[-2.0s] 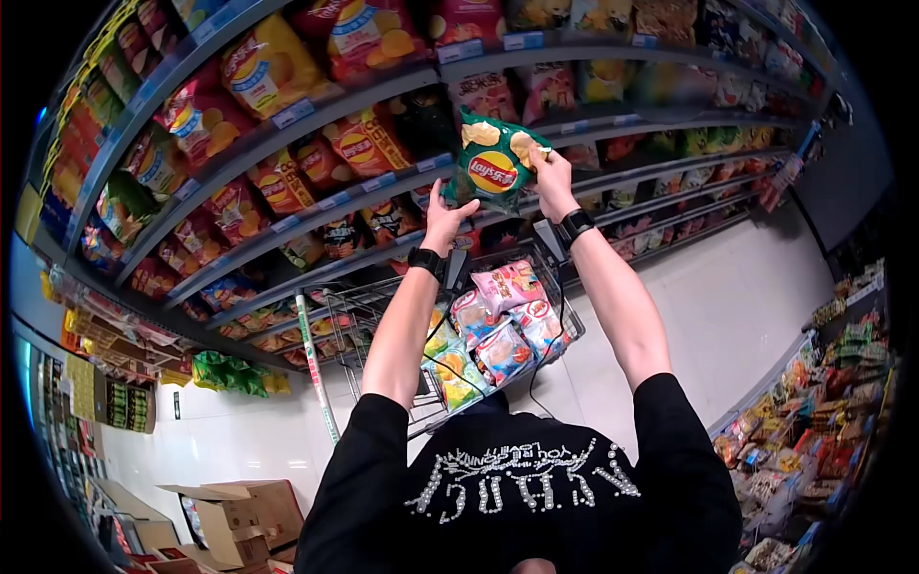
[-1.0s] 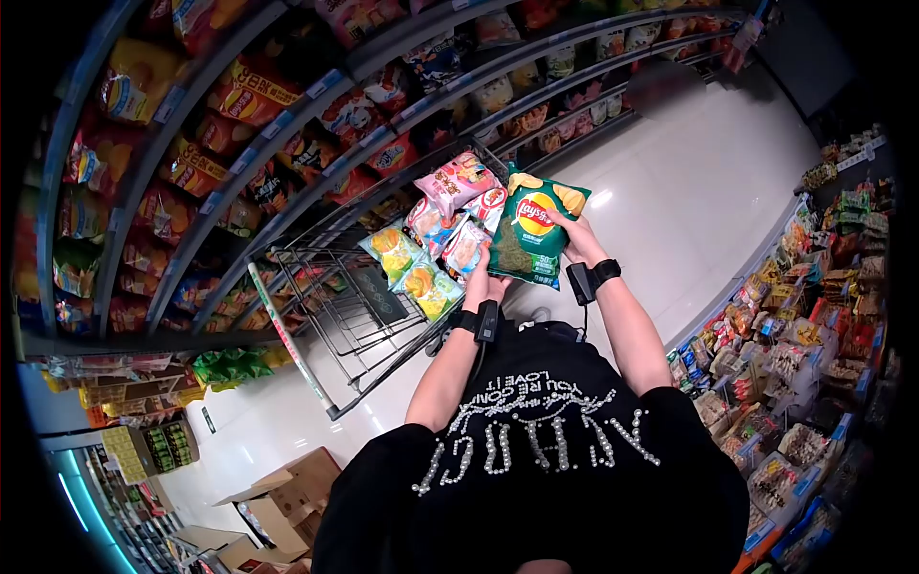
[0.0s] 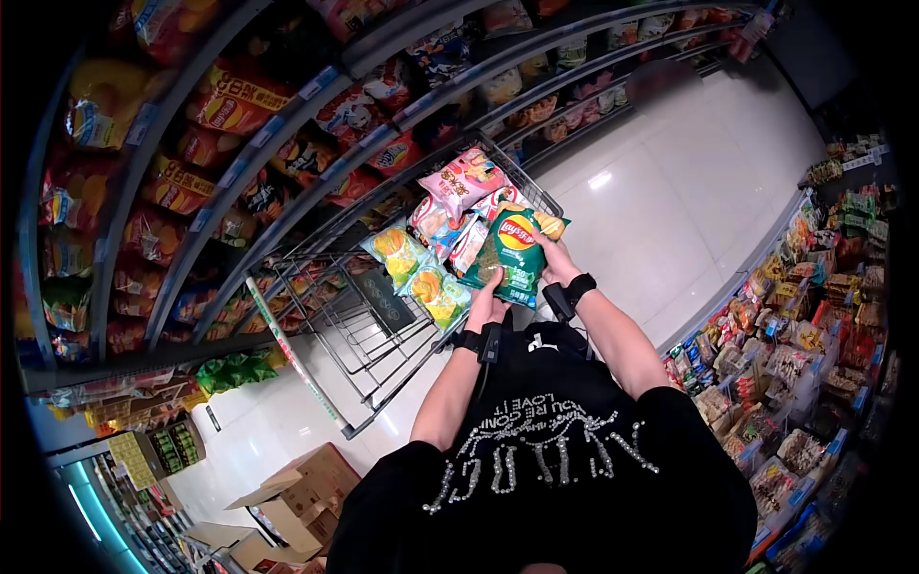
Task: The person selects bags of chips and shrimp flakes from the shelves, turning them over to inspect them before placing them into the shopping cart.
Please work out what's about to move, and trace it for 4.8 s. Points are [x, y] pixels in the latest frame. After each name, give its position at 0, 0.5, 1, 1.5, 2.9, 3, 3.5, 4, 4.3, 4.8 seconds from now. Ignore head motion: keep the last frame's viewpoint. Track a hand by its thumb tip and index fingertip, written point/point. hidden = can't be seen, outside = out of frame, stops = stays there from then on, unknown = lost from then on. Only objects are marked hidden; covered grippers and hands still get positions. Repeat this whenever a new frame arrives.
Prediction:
dark green Lay's chip bag: [513, 250] [489, 213] [497, 211] [493, 211] [476, 227] stops
red Lay's bag with yellow stripe: [235, 99] [235, 99] [235, 99] [235, 99] [229, 104] [231, 103] [260, 90] [476, 180] [517, 195] [529, 228]
left hand: [497, 265]/[499, 259] [476, 219]/[473, 216] [483, 218]/[480, 217] [462, 248]/[466, 250] [228, 127]/[232, 129] [231, 128]/[233, 131] [234, 131]/[233, 130] [451, 199]/[449, 194] [497, 220]/[498, 215] [478, 249]/[482, 244]
right hand: [534, 226]/[533, 221] [514, 220]/[519, 192] [490, 218]/[505, 190] [515, 219]/[526, 205] [223, 108]/[228, 62] [224, 105]/[230, 65] [242, 96]/[266, 68] [480, 164]/[479, 155] [539, 164]/[532, 163] [554, 202]/[539, 203]

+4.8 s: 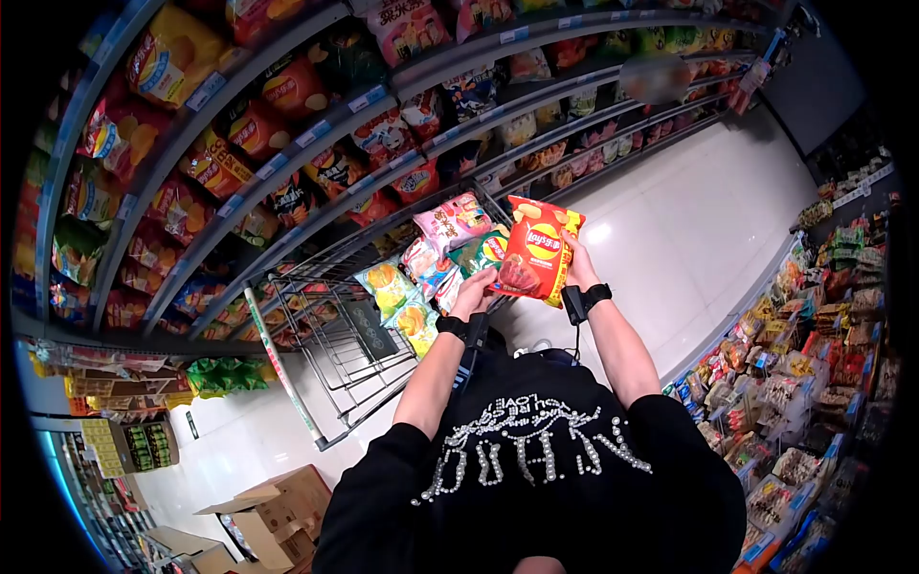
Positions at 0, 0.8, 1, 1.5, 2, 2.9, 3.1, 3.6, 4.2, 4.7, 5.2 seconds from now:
red Lay's bag with yellow stripe: [538, 251] [532, 250] [516, 254] [462, 276] [394, 285] [378, 252] [334, 299] stops
orange-red Lay's bag with black top: [258, 132] [258, 132] [258, 132] [258, 132] [258, 132] [258, 132] [258, 132] [258, 132] [258, 132] [257, 129] [289, 107]
left hand: [492, 267]/[495, 264] [486, 276]/[491, 272] [475, 279]/[476, 278] [426, 297]/[427, 296] [378, 294]/[370, 295] [387, 287]/[381, 289] [359, 308]/[356, 306] [314, 319]/[320, 316] [288, 309]/[293, 304] [236, 167]/[242, 154] [243, 170]/[241, 163]
right hand: [563, 227]/[549, 228] [555, 226]/[543, 226] [540, 228]/[530, 228] [479, 259]/[480, 252] [439, 276]/[443, 261] [411, 271]/[410, 253] [435, 284]/[436, 271] [375, 224]/[373, 219] [314, 167]/[315, 158] [245, 118]/[253, 100] [288, 96]/[287, 88]

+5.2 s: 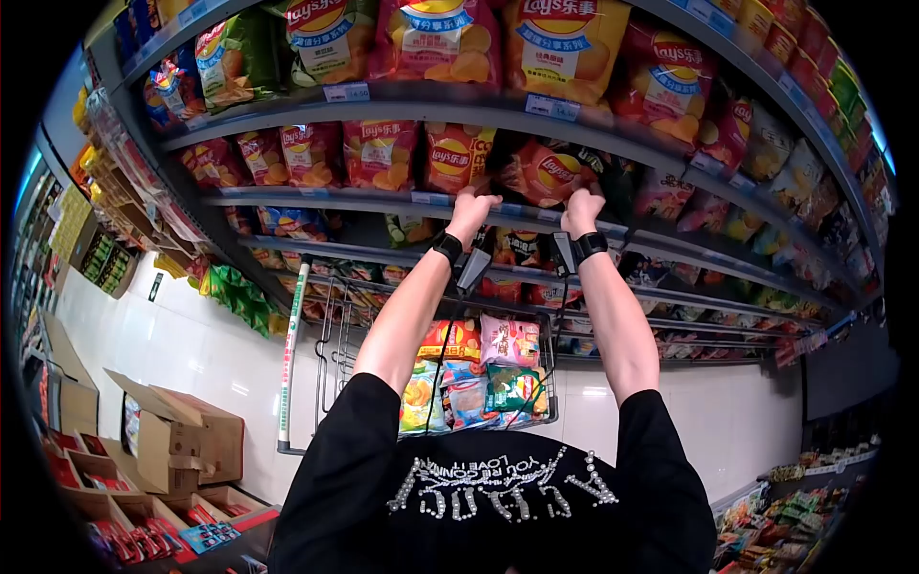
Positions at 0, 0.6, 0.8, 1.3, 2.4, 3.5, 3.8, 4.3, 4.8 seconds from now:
orange-red Lay's bag with black top: [551, 172] [575, 186] [569, 191] [476, 303] [448, 393] [456, 395] [460, 397] [439, 397] [450, 386]
left hand: [496, 196]/[487, 181] [457, 257]/[457, 242] [441, 261]/[444, 249] [434, 309]/[448, 306] [399, 393]/[416, 390] [405, 392]/[424, 392] [414, 392]/[430, 395] [420, 393]/[406, 380] [434, 373]/[426, 363]
right hand: [574, 173]/[576, 165] [585, 204]/[591, 203] [575, 222]/[584, 214] [507, 305]/[503, 303] [478, 377]/[462, 372] [486, 377]/[469, 375] [493, 379]/[478, 377] [463, 401]/[461, 404] [468, 392]/[463, 402]

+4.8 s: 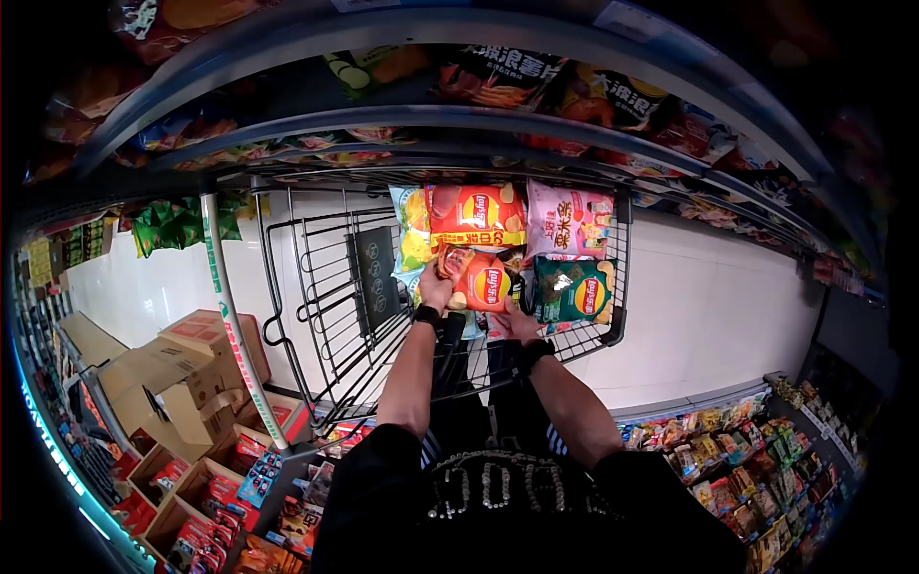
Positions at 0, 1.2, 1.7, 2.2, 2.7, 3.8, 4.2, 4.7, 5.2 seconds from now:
red Lay's bag with yellow stripe: outside outside outside outside [655, 143] [462, 444] [455, 467] [442, 495] [397, 466]
left hand: [458, 273]/[445, 254] outside outside [450, 43]/outside [444, 332]/[401, 174] [420, 392]/[439, 373] [418, 392]/[437, 373] [419, 388]/[436, 372] [412, 360]/[426, 346]

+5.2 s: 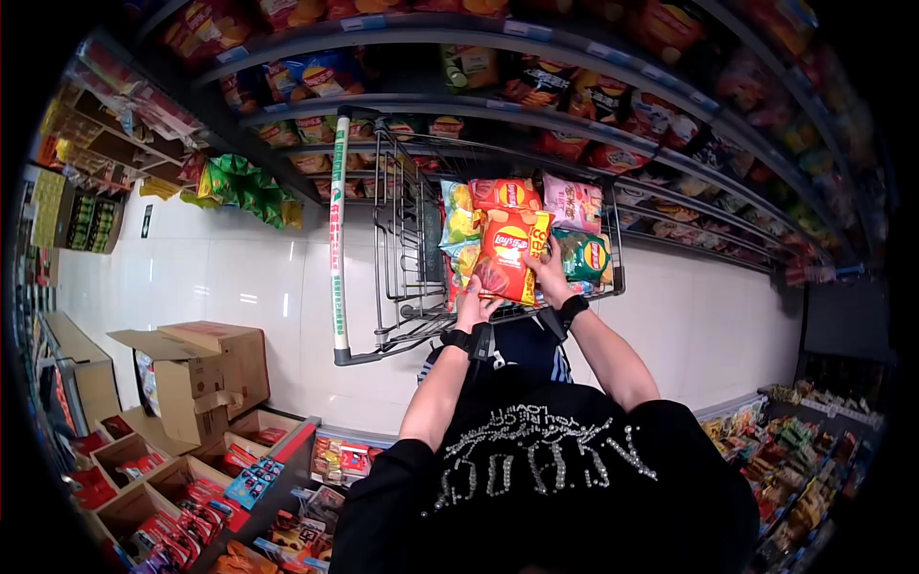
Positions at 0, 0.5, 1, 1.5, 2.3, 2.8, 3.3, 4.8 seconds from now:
red Lay's bag with yellow stripe: [511, 254] [446, 172] [440, 172] [309, 219] stops
magenta Lay's chip bag: outside outside outside outside outside outside [562, 122] [452, 352]
left hand: [475, 272]/[482, 271] [445, 230]/[445, 232] [432, 228]/[435, 234] [420, 260]/[421, 254] [375, 150]/[381, 140] [432, 14]/[414, 12] [469, 96]/[506, 117] [416, 314]/[431, 324]
right hand: [524, 250]/[547, 232] [467, 207]/[471, 178] [455, 220]/[449, 188] [501, 236]/[506, 220] [522, 36]/[533, 30] outside [606, 135]/[594, 138] [484, 367]/[477, 346]

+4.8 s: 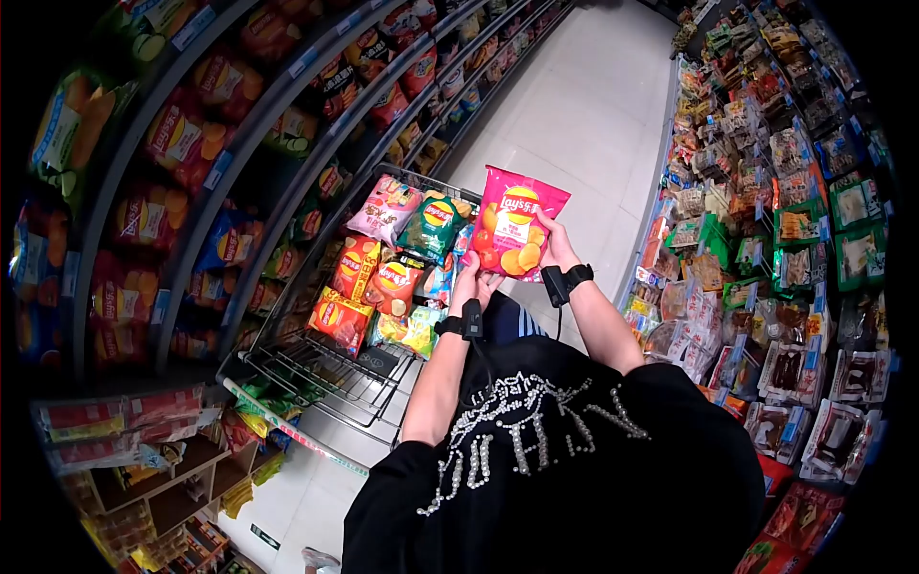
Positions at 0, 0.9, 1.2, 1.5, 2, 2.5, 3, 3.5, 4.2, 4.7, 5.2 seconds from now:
magenta Lay's chip bag: [515, 224] [498, 224] [478, 243] [433, 286] [413, 324] [404, 315] stops
magenta Lay's chip bag: [184, 139] [184, 139] [184, 139] [184, 139] [184, 139] [184, 139] [184, 139] [183, 146] [260, 183] [437, 235] [453, 237]
left hand: [471, 247]/[485, 244] [457, 251]/[470, 247] [445, 270]/[460, 266] [426, 321]/[424, 317] [422, 343]/[418, 340] [399, 341]/[400, 336] [334, 292]/[333, 285] [198, 215]/[195, 208] [258, 231]/[265, 218] [420, 265]/[425, 256] [419, 270]/[432, 261]
right hand: [539, 203]/[519, 206] [522, 201]/[500, 208] [494, 220]/[487, 221] [440, 272]/[441, 258] [425, 322]/[425, 311] [414, 306]/[425, 302] [322, 191]/[320, 193] [190, 157]/[200, 123] [263, 186]/[265, 170] [444, 216]/[439, 212] [462, 220]/[456, 217]

